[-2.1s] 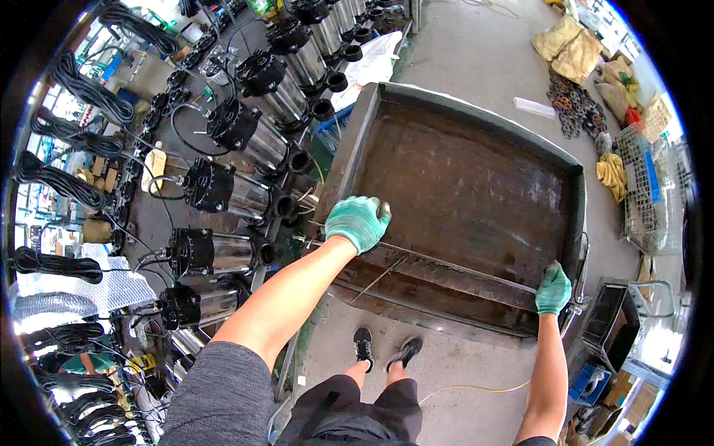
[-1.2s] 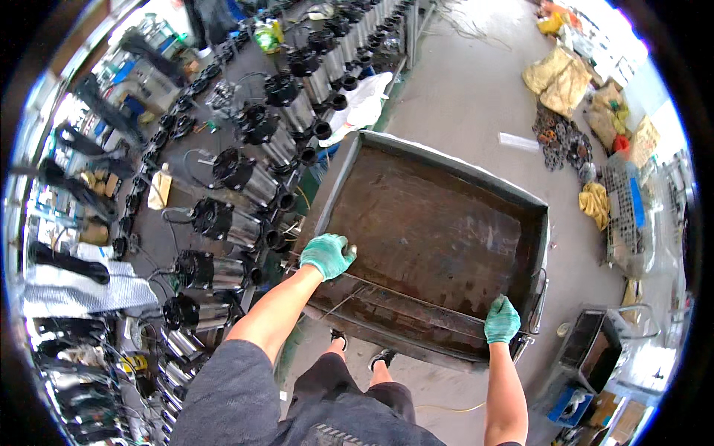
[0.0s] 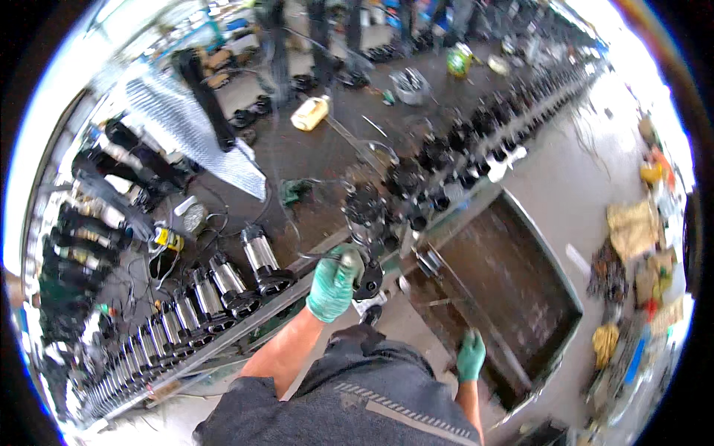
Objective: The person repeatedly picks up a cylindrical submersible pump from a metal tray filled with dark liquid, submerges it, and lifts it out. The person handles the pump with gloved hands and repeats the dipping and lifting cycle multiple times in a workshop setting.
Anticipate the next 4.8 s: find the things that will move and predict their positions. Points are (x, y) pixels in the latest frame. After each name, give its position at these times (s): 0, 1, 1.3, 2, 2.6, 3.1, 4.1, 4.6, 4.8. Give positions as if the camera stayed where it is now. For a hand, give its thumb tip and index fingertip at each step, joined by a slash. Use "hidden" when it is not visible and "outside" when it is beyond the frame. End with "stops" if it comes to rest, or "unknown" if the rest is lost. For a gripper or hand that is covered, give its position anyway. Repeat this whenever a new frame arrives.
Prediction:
steel and black submersible pump: (361, 274) (460, 324) (460, 323) (459, 325) (447, 313) (439, 305) (441, 299) (440, 291) (442, 298)
metal tube fitting with valve tip: hidden hidden hidden hidden (514, 394) (481, 370) (470, 343) stops
left hand: (351, 257)/(356, 269) (413, 311)/(408, 300) (416, 324)/(413, 317) (433, 311)/(432, 294) (432, 307)/(428, 285) (429, 303)/(425, 278) (429, 300)/(426, 278) (430, 292)/(424, 267) (433, 298)/(429, 272)
right hand: (468, 332)/(466, 330) (493, 345)/(496, 339) (491, 345)/(494, 342) (487, 355)/(499, 354) (500, 402)/(506, 406) (486, 386)/(489, 379) (477, 359)/(478, 352) (486, 353)/(472, 355) (491, 347)/(474, 356)

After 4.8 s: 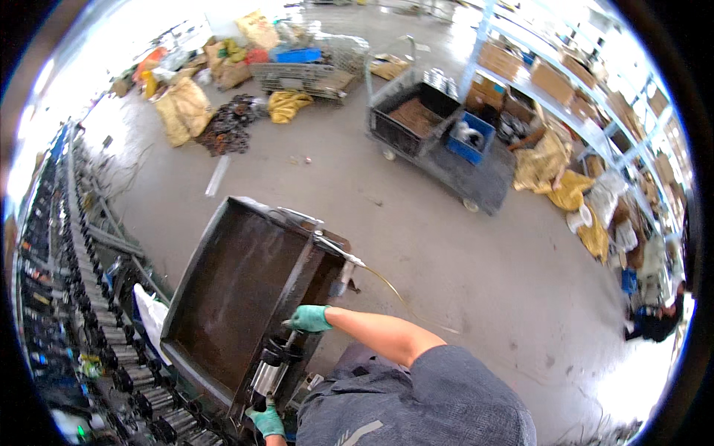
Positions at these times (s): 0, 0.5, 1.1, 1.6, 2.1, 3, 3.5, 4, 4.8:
air inflator gun with hose: (336, 248) (336, 248) (336, 248) (336, 248) (336, 248) (336, 248) (339, 242) (333, 302) (326, 320)
left hand: (269, 393)/(252, 399) (281, 395)/(263, 400) (282, 388)/(265, 397) (282, 387)/(264, 396) (281, 388)/(265, 395) (281, 394)/(266, 399) stops
right hand: (283, 326)/(302, 333) (293, 327)/(304, 326) (298, 314)/(312, 323) (298, 316)/(302, 323) (302, 321)/(305, 322) (300, 328)/(303, 323) (339, 255)/(351, 240) (309, 297)/(309, 297) (304, 310)/(305, 316)

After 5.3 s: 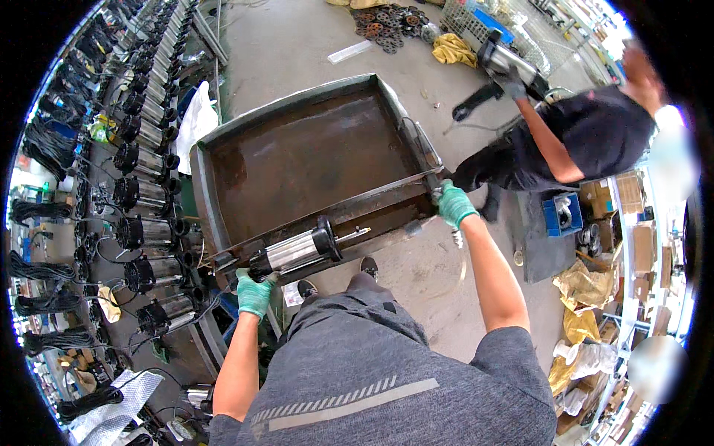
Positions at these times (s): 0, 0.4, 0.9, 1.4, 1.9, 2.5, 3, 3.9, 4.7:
metal T-handle tube fitting: (224, 265) (224, 265) (227, 264) (231, 263) (247, 270) (246, 270) (253, 267) (252, 267) (260, 264)
left hand: (279, 274)/(252, 268) (277, 274)/(254, 267) (226, 272)/(218, 263) (228, 269)/(225, 264) (237, 269)/(243, 268) (232, 266)/(243, 266) (251, 273)/(249, 265) (241, 266)/(248, 260) (251, 264)/(258, 276)
right hand: (436, 195)/(439, 190) (432, 177)/(436, 175) (305, 223)/(307, 215) (313, 217)/(315, 213) (316, 216)/(319, 213) (317, 217)/(320, 214) (316, 218)/(321, 217) (320, 218)/(325, 217) (323, 219)/(329, 219)

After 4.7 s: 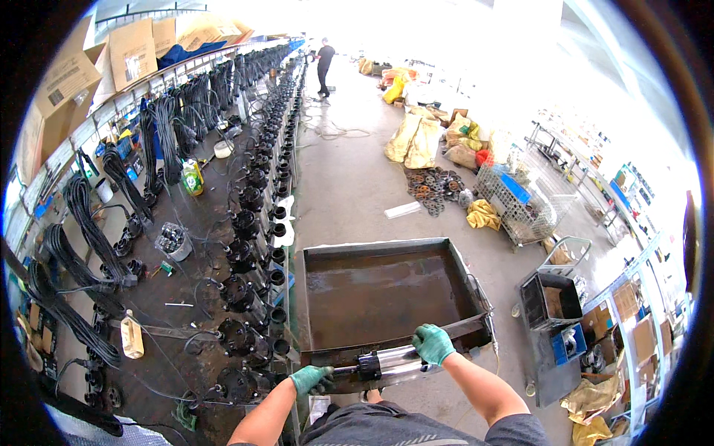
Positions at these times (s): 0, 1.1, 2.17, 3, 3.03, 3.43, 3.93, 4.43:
air inflator gun with hose: (492, 331) (492, 331) (492, 331) (492, 331) (492, 331) (492, 331) (492, 331) (472, 333)
left hand: (334, 368)/(332, 381) (328, 377)/(327, 374) (326, 375)/(320, 368) (321, 359)/(322, 372) (321, 361)/(322, 371) (325, 369)/(324, 369) (290, 376)/(284, 370) (341, 379)/(331, 368)
right hand: (415, 338)/(418, 338) (407, 343)/(411, 340) (406, 344)/(410, 343) (406, 342)/(410, 342) (406, 342)/(410, 341) (406, 342)/(410, 342) (457, 326)/(461, 321) (463, 337)/(461, 337)

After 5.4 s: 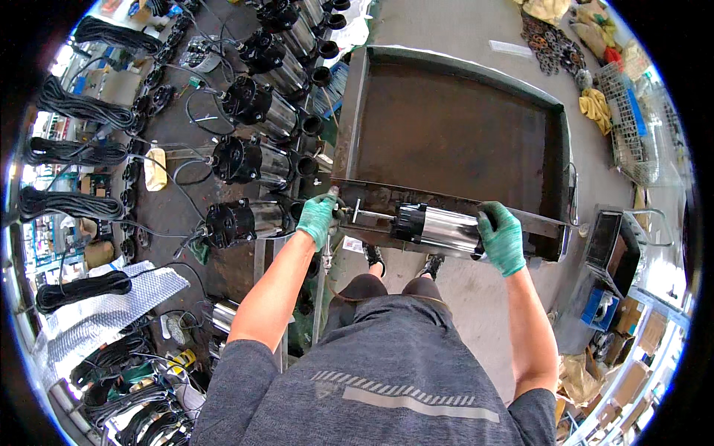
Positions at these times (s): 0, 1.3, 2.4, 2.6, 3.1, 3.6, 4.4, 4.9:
steel and black submersible pump: (444, 230) (445, 229) (445, 228) (445, 228) (476, 229) (489, 168) (439, 159) (442, 159)
metal T-handle tube fitting: (373, 213) (373, 213) (373, 213) (373, 213) (391, 214) (429, 151) (392, 151) (395, 151)
air inflator gun with hose: (329, 236) (363, 220) (558, 241) stops
left hand: (336, 188)/(339, 203) (342, 170)/(353, 175) (334, 237)/(321, 222) (329, 226)/(320, 216) (297, 298)/(288, 285) (345, 171)/(343, 170) (321, 162)/(319, 163) (322, 159)/(313, 160)
right hand: (481, 216)/(481, 208) (482, 244)/(485, 225) (550, 258)/(558, 249) (507, 239)/(512, 220) (522, 217)/(519, 211) (518, 167)/(521, 158) (471, 165)/(473, 151) (529, 189)/(531, 192)

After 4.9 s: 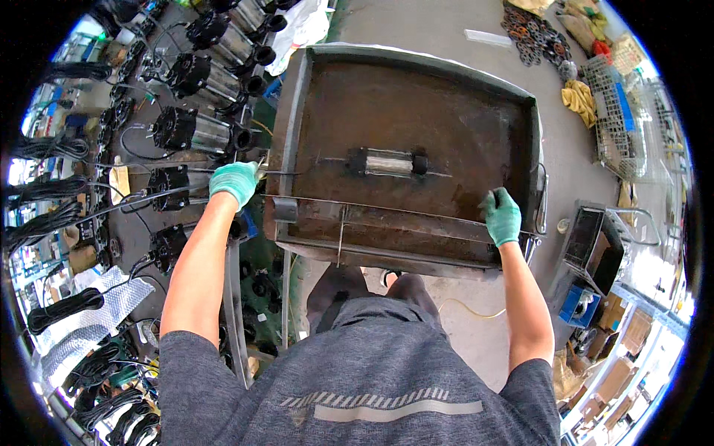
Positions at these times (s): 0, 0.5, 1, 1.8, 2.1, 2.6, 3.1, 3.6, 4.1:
left hand: (258, 173)/(252, 174) (275, 171)/(265, 169) (271, 159)/(265, 168) stops

